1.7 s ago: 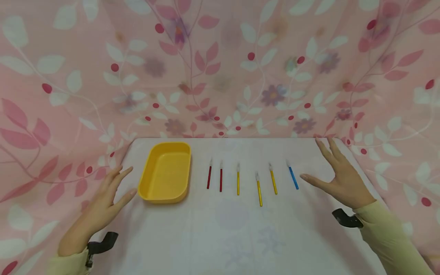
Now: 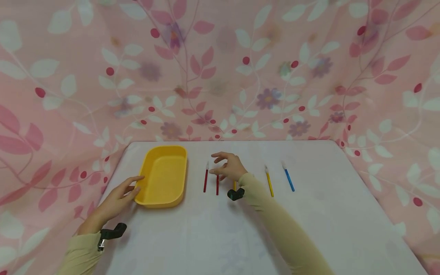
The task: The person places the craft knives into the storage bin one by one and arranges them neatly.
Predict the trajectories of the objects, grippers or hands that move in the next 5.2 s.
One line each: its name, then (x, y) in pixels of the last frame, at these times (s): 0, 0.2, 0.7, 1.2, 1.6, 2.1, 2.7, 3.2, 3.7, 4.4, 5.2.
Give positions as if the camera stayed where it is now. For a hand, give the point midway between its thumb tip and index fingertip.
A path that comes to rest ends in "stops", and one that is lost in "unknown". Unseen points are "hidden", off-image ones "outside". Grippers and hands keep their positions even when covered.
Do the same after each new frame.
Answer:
red craft knife: (206, 178) (206, 178) (206, 178) (207, 178) (207, 178) (207, 178) (206, 177) (200, 171) (183, 164) (161, 165) (153, 174)
right hand: (209, 165) (205, 167) (201, 169) (200, 172) (200, 173) (202, 176) (199, 170) (194, 163) (179, 156) (157, 157) (151, 166)

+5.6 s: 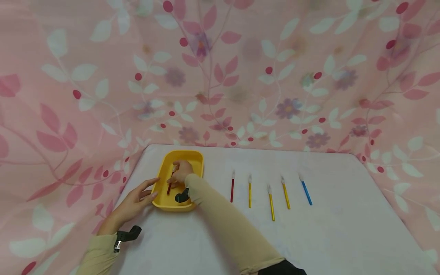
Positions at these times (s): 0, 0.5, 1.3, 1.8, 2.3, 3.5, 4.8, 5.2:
right hand: (167, 174) (167, 175) (164, 167) (165, 155) (176, 152) (211, 170) (230, 176) (229, 177)

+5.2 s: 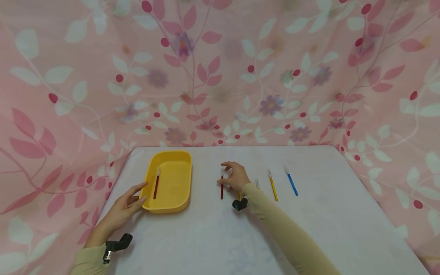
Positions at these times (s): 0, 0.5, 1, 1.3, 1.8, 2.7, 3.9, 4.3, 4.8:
red craft knife: (222, 185) (222, 185) (225, 184) (226, 184) (226, 184) (223, 183) (188, 171) (176, 170) (170, 166)
right hand: (218, 174) (216, 176) (217, 177) (217, 178) (218, 177) (215, 176) (181, 160) (170, 159) (164, 157)

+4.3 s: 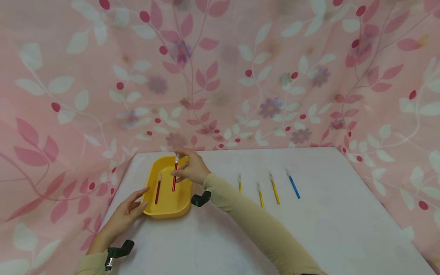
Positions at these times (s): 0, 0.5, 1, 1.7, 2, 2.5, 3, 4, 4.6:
red craft knife: (175, 173) (169, 170) (165, 177) (164, 185) stops
right hand: (170, 163) (165, 162) (160, 170) (159, 176) (160, 179) (159, 179) (160, 173) (175, 164) (195, 167)

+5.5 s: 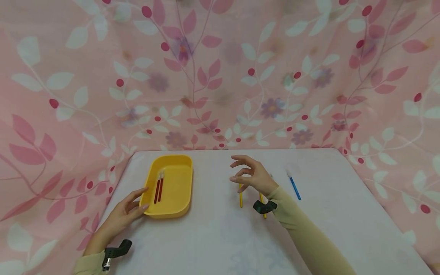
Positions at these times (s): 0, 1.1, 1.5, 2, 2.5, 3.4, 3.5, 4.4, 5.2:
gold craft knife: (241, 192) (241, 192) (241, 192) (241, 192) (242, 193) (243, 192) (242, 191) (231, 184) (212, 178)
right hand: (230, 169) (238, 182) (236, 182) (235, 184) (235, 185) (237, 182) (237, 182) (224, 174) (205, 168)

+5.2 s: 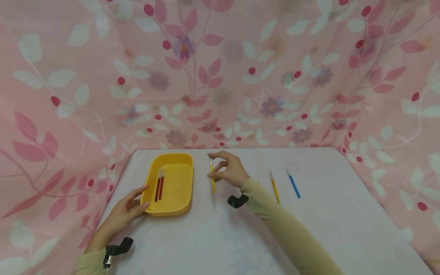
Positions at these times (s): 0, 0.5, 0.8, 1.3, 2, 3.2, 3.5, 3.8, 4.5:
gold craft knife: (212, 176) (194, 172) (183, 172) (172, 177) (166, 182) (163, 185) stops
right hand: (205, 167) (188, 162) (177, 163) (166, 169) (161, 172) (160, 174) (158, 171) (159, 166) (174, 162)

